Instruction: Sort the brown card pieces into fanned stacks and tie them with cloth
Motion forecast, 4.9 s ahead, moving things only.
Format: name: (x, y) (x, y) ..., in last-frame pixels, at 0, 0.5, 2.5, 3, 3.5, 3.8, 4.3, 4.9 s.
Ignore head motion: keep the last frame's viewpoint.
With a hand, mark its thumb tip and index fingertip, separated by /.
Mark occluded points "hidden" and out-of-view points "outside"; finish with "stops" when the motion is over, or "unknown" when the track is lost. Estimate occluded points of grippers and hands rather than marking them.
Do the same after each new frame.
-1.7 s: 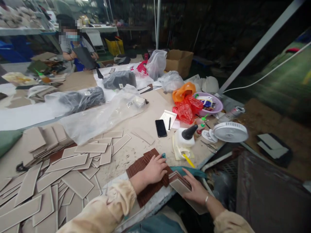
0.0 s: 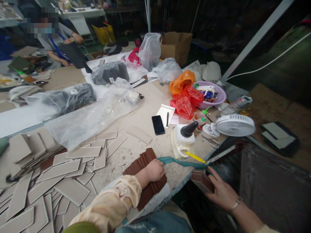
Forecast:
small stack of brown and beige cards: (202, 182) (162, 160) hidden hidden hidden hidden hidden hidden
large fanned stack of brown cards: (146, 176) (145, 169) (135, 190) (134, 195) (133, 196) (130, 197) (129, 200) (129, 191)
teal cloth strip: (177, 162) (168, 170) stops
left hand: (165, 174)/(160, 174) (164, 185)/(162, 184) (111, 194)/(122, 188) (115, 192)/(121, 186) (116, 201)/(114, 194) (112, 208)/(115, 200) (114, 212)/(117, 204) (112, 206)/(122, 199)
right hand: (207, 192)/(203, 178) (159, 160)/(164, 150) (132, 186)/(134, 166) (134, 192)/(132, 175) (137, 191)/(136, 170) (135, 193)/(131, 175) (132, 193)/(133, 186) (125, 209)/(129, 177)

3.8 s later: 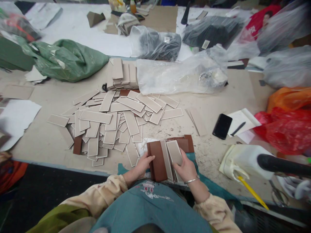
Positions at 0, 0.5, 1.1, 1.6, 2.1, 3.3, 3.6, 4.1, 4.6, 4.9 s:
large fanned stack of brown cards: (163, 160) (162, 161) (166, 156) (168, 158) (164, 160) (171, 161) (167, 161) (168, 158) (169, 159) (171, 159)
left hand: (156, 157)/(155, 153) (154, 160)/(155, 156) (159, 157)/(162, 157) (160, 154)/(162, 156) (160, 159)/(160, 155) (176, 162)/(176, 163) (167, 159)/(164, 162) (170, 161)/(164, 161) (169, 159)/(164, 159) (168, 157)/(164, 154)
right hand: (175, 163)/(177, 148) (175, 161)/(175, 157) (164, 167)/(176, 148) (172, 166)/(180, 148) (167, 170)/(175, 152) (165, 167)/(166, 163) (177, 162)/(178, 156) (174, 166)/(191, 149) (189, 165)/(198, 149) (189, 163)/(197, 149)

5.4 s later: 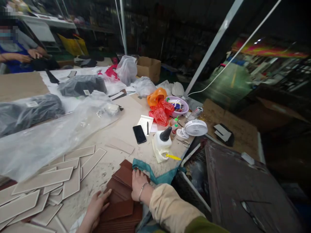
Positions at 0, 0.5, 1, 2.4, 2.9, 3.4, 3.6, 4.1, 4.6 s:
large fanned stack of brown cards: (121, 197) (120, 204) (122, 209) (112, 226) (115, 224) (120, 222) (121, 219) (116, 228) outside
right hand: (134, 194)/(134, 170) (136, 192)/(134, 170) (133, 198)/(131, 170) (133, 210)/(129, 188) (131, 199)/(134, 197) (131, 198)/(133, 191) (131, 198)/(133, 189) (128, 205)/(129, 190) (113, 227)/(109, 221)

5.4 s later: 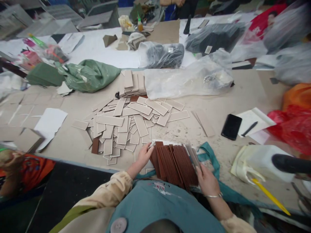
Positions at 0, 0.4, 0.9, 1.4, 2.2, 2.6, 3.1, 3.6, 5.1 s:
large fanned stack of brown cards: (173, 164) (175, 164) (175, 162) (171, 165) (166, 180) (173, 183) (173, 181) (173, 183) (170, 182)
left hand: (153, 147)/(153, 143) (163, 148)/(166, 147) (163, 151)/(164, 145) (151, 161)/(148, 154) (161, 172)/(160, 162) (173, 173)/(167, 160) (163, 150)/(165, 151) (170, 148)/(172, 144) (160, 171)/(159, 159)
right hand: (197, 167)/(197, 162) (183, 174)/(193, 161) (172, 176)/(185, 159) (172, 175)/(183, 159) (172, 174)/(183, 159) (181, 173)/(191, 157) (171, 181)/(182, 163) (170, 189)/(180, 166) (175, 184)/(183, 169)

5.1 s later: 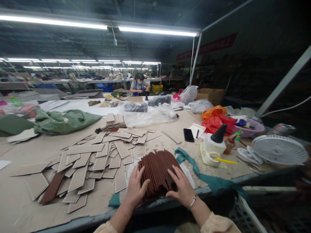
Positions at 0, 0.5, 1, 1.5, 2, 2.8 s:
left hand: (147, 178)/(144, 166) (161, 147)/(159, 153) (155, 151)/(155, 149) (118, 207)/(117, 194) (102, 194)/(105, 194) (97, 190)/(98, 189)
right hand: (168, 195)/(168, 170) (170, 194)/(177, 167) (175, 182)/(179, 164) unknown

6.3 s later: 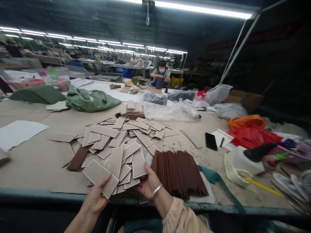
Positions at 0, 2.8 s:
handful of beige and brown cards: (139, 164) (124, 148)
left hand: (112, 177)/(111, 173) (126, 155)/(132, 156)
right hand: (145, 163)/(136, 167) (127, 161)/(136, 143)

